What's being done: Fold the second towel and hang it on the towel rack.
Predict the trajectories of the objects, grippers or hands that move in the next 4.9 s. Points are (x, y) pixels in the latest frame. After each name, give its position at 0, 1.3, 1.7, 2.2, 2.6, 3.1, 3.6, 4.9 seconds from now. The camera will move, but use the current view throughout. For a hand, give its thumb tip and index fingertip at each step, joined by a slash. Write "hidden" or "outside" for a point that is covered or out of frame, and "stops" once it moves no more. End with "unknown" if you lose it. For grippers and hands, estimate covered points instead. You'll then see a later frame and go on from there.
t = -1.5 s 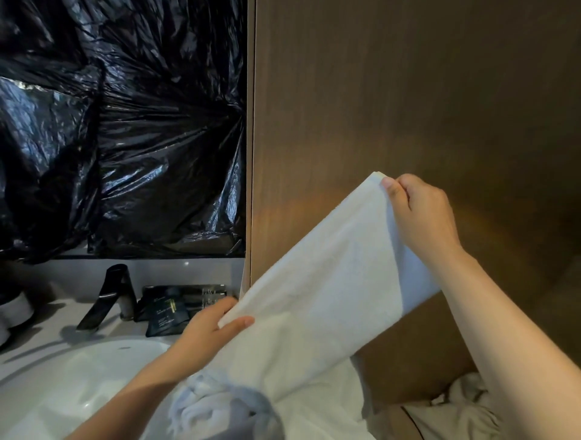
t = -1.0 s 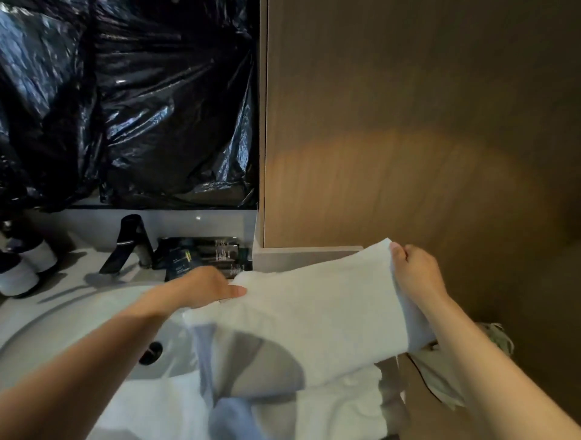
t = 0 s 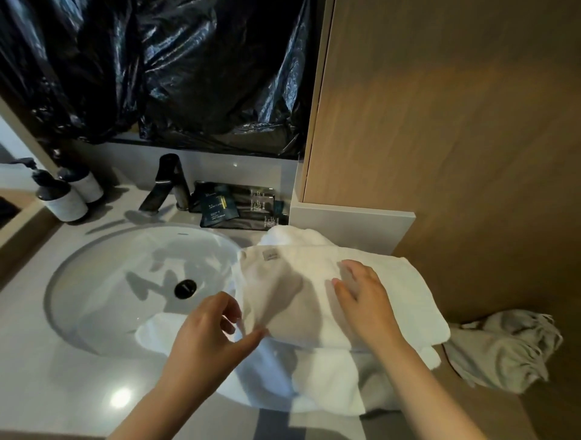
white hand towel: (331, 299) (325, 307) (324, 306) (323, 304) (330, 298) (340, 297) (388, 280) (319, 325)
left hand: (267, 335)/(239, 325) (247, 282)/(232, 288) (245, 266)/(226, 257) (276, 265)/(269, 257) (333, 348)/(323, 327) (317, 329)/(313, 331) (354, 219)/(345, 239) (371, 263)/(359, 251)
right hand: (336, 277)/(341, 259) (342, 287)/(339, 276) (370, 296)/(366, 286) (403, 309)/(399, 301) (397, 353)/(396, 335) (416, 326)/(405, 320) (500, 225)/(474, 228) (405, 333)/(411, 339)

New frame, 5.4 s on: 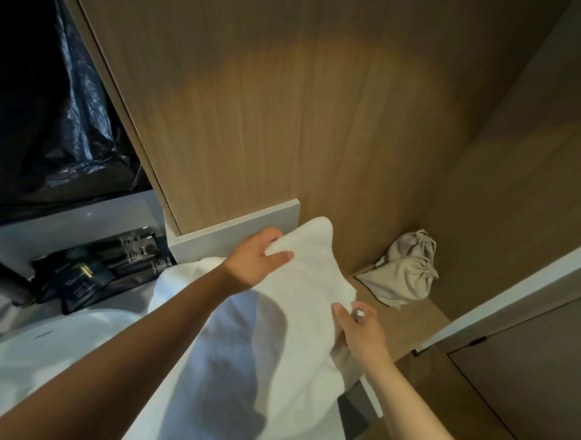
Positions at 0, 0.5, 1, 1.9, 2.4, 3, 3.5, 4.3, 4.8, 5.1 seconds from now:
white hand towel: (259, 340) (265, 326) (310, 282) outside outside hidden hidden hidden hidden hidden
left hand: (292, 252)/(280, 252) (305, 221)/(293, 218) (333, 145)/(317, 145) outside unknown
right hand: (335, 303)/(351, 302) (339, 270)/(321, 277) (429, 224)/(406, 235) outside unknown

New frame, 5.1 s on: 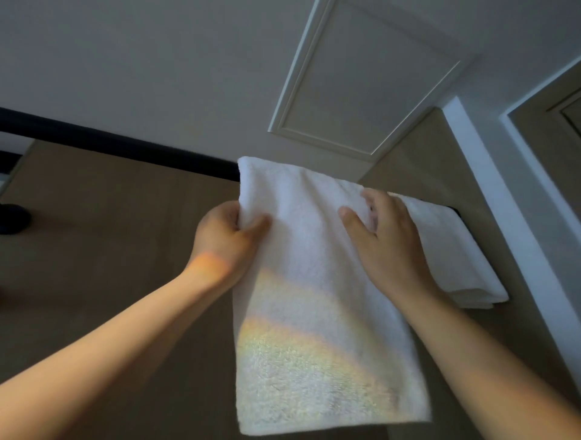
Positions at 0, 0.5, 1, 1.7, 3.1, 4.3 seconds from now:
white hand towel: (318, 286) (308, 282) (307, 230) (312, 236) (304, 232) (304, 233)
left hand: (262, 213)/(255, 230) (260, 205)/(255, 216) (259, 141)/(233, 153) (274, 157)/(235, 171) (272, 226)/(267, 246) (268, 262)/(257, 280)
right hand: (346, 206)/(360, 188) (352, 222)/(346, 234) (349, 169)/(368, 183) (346, 197)/(362, 187) (339, 257)/(343, 268) (346, 272)/(344, 278)

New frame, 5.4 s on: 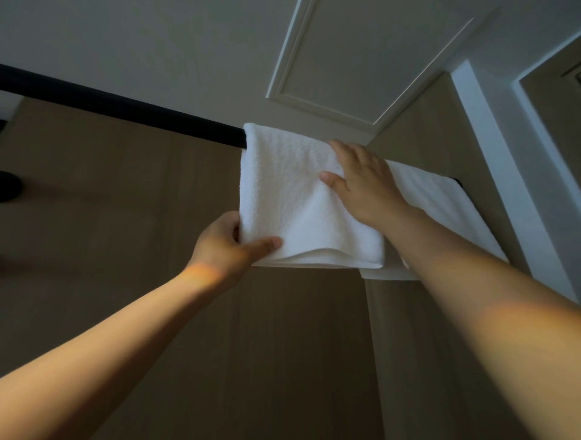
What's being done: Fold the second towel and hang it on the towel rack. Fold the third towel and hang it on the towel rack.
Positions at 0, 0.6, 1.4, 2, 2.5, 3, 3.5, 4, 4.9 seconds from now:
left hand: (279, 237)/(261, 226) (269, 421)/(254, 394) outside unknown
right hand: (324, 170)/(333, 139) (331, 389)/(323, 364) outside unknown

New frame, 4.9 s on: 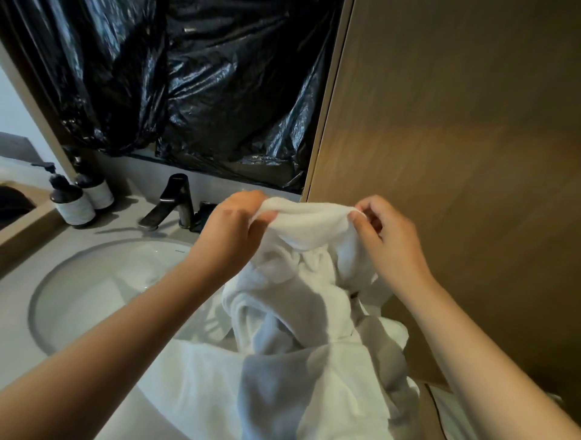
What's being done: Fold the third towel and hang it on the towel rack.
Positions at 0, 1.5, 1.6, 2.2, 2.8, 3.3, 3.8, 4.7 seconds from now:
white hand towel: (300, 272) (318, 263) (320, 247) (325, 247) (297, 296) (291, 301) (333, 280) (304, 303)
left hand: (272, 208)/(265, 211) (293, 180)/(283, 194) (302, 160)/(293, 172) (345, 154)/(337, 161) (295, 326)/(292, 299) (283, 300)/(282, 297) (329, 240)/(333, 234) (277, 284)/(267, 254)
right hand: (353, 211)/(353, 220) (400, 183)/(421, 214) (410, 165)/(420, 199) (429, 170)/(428, 197) (352, 289)/(354, 263) (322, 304)/(343, 299) (400, 246)/(390, 259) (318, 301)/(328, 297)

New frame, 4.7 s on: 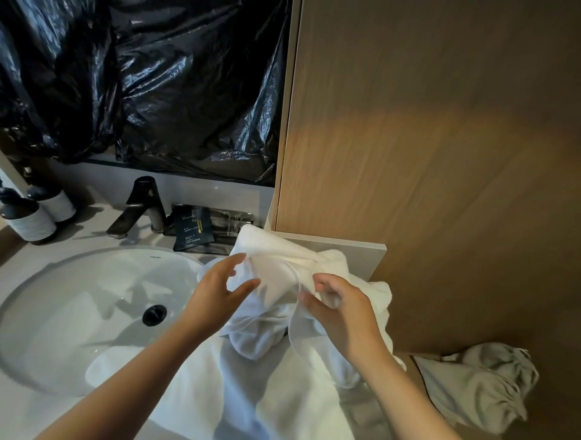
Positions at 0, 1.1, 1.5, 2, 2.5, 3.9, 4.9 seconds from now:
white hand towel: (286, 295) (294, 305) (297, 302) (314, 299) (286, 281) (326, 230) (310, 282)
left hand: (257, 279)/(245, 251) (285, 237)/(270, 251) (271, 226)/(259, 235) (326, 251)/(334, 225) (261, 188)/(259, 208) (290, 89)/(293, 106) (306, 193)/(306, 206)
right hand: (299, 291)/(308, 286) (338, 283)/(343, 272) (367, 295)/(366, 309) (348, 236)/(355, 266) (369, 271)/(371, 287) (418, 191)/(413, 209) (390, 265)/(396, 285)

